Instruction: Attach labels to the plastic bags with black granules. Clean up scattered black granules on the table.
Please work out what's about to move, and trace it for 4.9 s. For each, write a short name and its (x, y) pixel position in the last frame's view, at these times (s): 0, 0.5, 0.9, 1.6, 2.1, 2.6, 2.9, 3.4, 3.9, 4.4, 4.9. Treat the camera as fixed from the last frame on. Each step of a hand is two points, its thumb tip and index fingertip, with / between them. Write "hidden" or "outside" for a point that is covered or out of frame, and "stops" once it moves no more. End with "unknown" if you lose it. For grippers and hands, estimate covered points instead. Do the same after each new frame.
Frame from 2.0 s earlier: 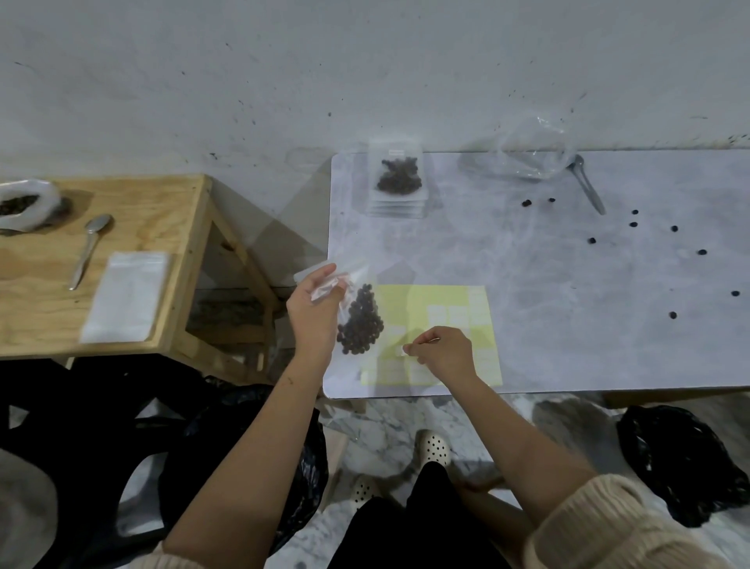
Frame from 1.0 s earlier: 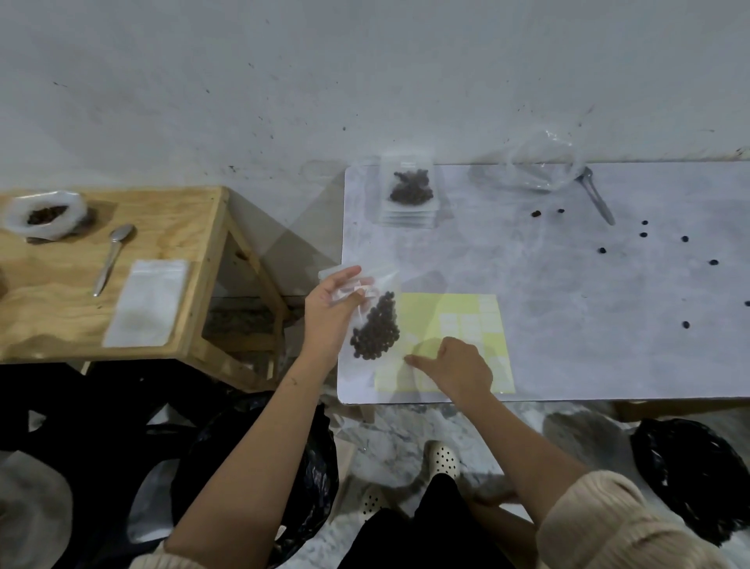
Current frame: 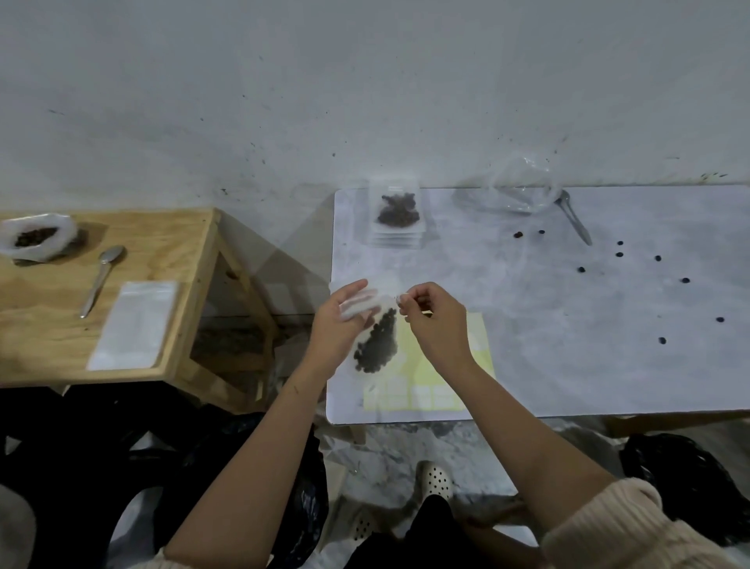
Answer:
clear zip bag of black granules: (376, 333) (389, 332) (389, 330) (424, 265) (427, 222) (400, 215) (400, 221) (407, 210) (398, 209) stops
small white label: (398, 302) (389, 297) (390, 294) (428, 234) (432, 191) (400, 180) (396, 187) stops
black granule: (518, 235) (518, 235) (518, 235) (518, 235) (518, 235) (518, 235) (518, 235) (518, 235) (518, 235) (535, 238) (554, 241)
left hand: (372, 314)/(367, 284) (389, 312)/(388, 279) (393, 311)/(394, 277) (419, 230)/(425, 216) (427, 184)/(428, 172) (395, 182)/(365, 166) (395, 194)/(373, 183) (405, 172)/(394, 160) (496, 253)/(489, 244) (496, 251)/(488, 243) (505, 250)/(495, 243)
right hand: (403, 296)/(404, 302) (391, 297)/(402, 302) (391, 293)/(402, 296) (432, 234)/(442, 242) (441, 200)/(447, 178) (412, 189)/(424, 178) (411, 198)/(415, 189) (428, 195)/(429, 187) (522, 241)/(522, 231) (519, 240)/(513, 239) (553, 235)/(554, 228)

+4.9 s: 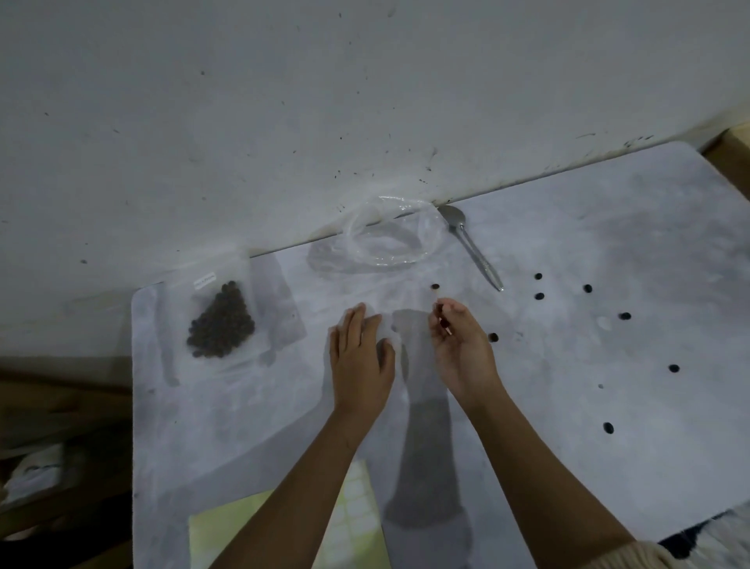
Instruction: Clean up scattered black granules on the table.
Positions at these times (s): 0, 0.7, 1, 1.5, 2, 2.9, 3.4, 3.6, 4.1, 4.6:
left hand: (385, 338)/(377, 317) (405, 331)/(387, 304) (406, 329)/(387, 303) (409, 329)/(391, 303) (418, 337)/(389, 300) (424, 343)/(399, 306) (512, 391)/(499, 353) (519, 389)/(500, 349) (520, 389)/(500, 347) (562, 364)/(545, 327)
right hand: (443, 309)/(440, 305) (438, 289)/(436, 284) (437, 282)/(436, 285) (463, 295)/(461, 307) (499, 331)/(489, 332) (513, 337)/(518, 351) (632, 421)/(615, 419) (611, 423)/(613, 414) (621, 423)/(611, 425) (664, 397)/(688, 403)

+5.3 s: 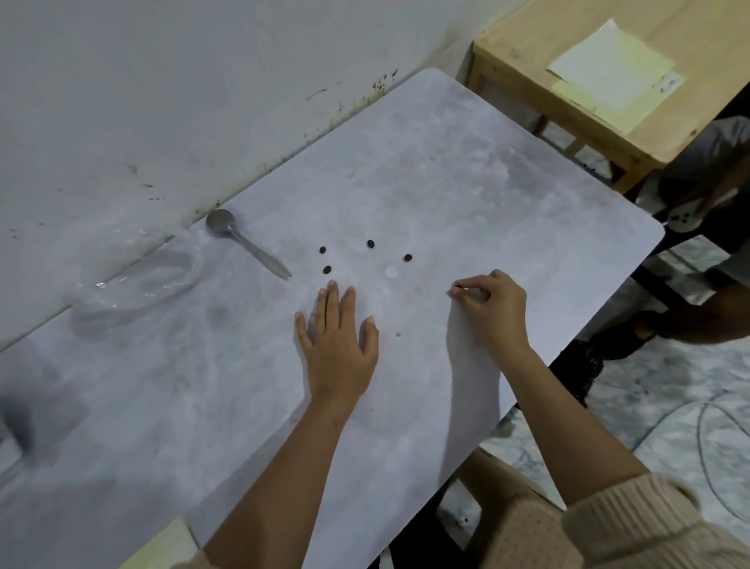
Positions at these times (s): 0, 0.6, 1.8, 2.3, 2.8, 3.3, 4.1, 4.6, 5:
left hand: (365, 319)/(347, 291) (365, 319)/(346, 290) (365, 322)/(347, 292) (364, 319)/(319, 292) (365, 320)/(321, 294) (310, 312)/(279, 299) stops
right hand: (455, 288)/(456, 286) (439, 266)/(432, 259) (412, 282)/(398, 275) (376, 241)/(376, 242) (367, 240)/(372, 240) (356, 247)/(350, 246) (327, 221)/(322, 240) (319, 249)/(326, 244) (325, 250)/(335, 251)

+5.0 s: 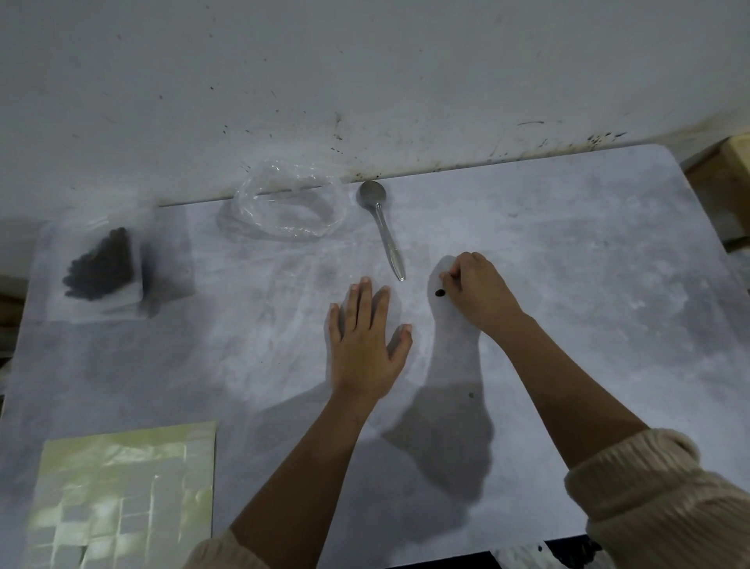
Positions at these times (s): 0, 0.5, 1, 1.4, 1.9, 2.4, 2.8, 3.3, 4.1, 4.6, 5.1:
empty clear plastic bag with rolled rim: (289, 201) (289, 201) (289, 201) (289, 201) (289, 201) (289, 201) (289, 201) (289, 201) (289, 201) (289, 201) (310, 202)
black granule: (451, 272) (459, 277) (464, 305) (467, 327) (472, 353) (472, 353) (472, 353) (466, 354) hidden hidden hidden
left hand: (403, 324)/(380, 290) (402, 324)/(380, 289) (404, 323)/(381, 290) (403, 324)/(380, 291) (403, 324)/(380, 290) (403, 326)/(381, 289) (395, 340)/(382, 302) (387, 350)/(381, 306) (387, 350)/(381, 306) (341, 280)/(334, 261) (286, 209)/(275, 165)
right hand: (448, 272)/(457, 279) (465, 270)/(459, 282) (465, 273)/(452, 284) (446, 284)/(447, 290) (438, 290)/(448, 291) (476, 317)/(474, 318) (480, 342)/(478, 350) (468, 355)/(474, 359) (435, 320)/(423, 334) (441, 273)/(424, 291) (463, 314)/(454, 319)

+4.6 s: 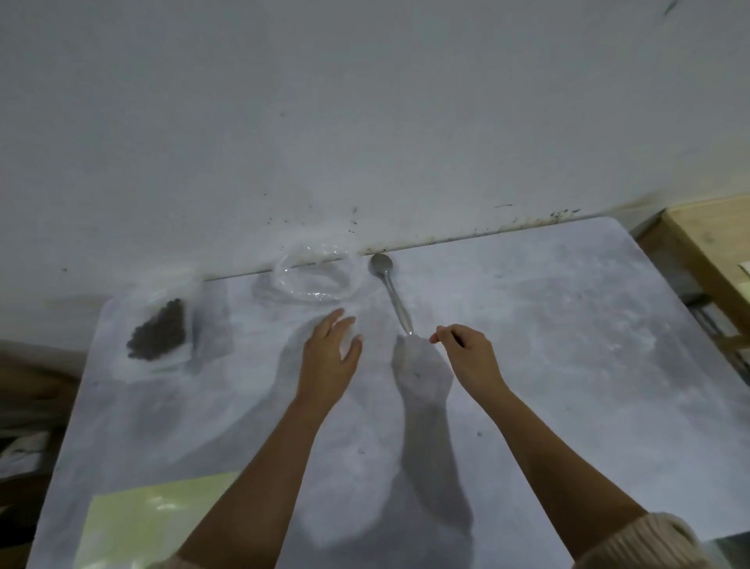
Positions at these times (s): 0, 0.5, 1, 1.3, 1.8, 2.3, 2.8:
empty clear plastic bag with rolled rim: (318, 272) (333, 274) (469, 284) outside outside outside outside
left hand: (361, 335)/(353, 320) (314, 280)/(306, 247) (415, 286)/(432, 251) (731, 471)/outside outside (647, 564)/(648, 540) outside/(647, 548)
right hand: (443, 325)/(430, 342) (464, 358)/(457, 363) (550, 439)/(539, 441) outside outside outside outside

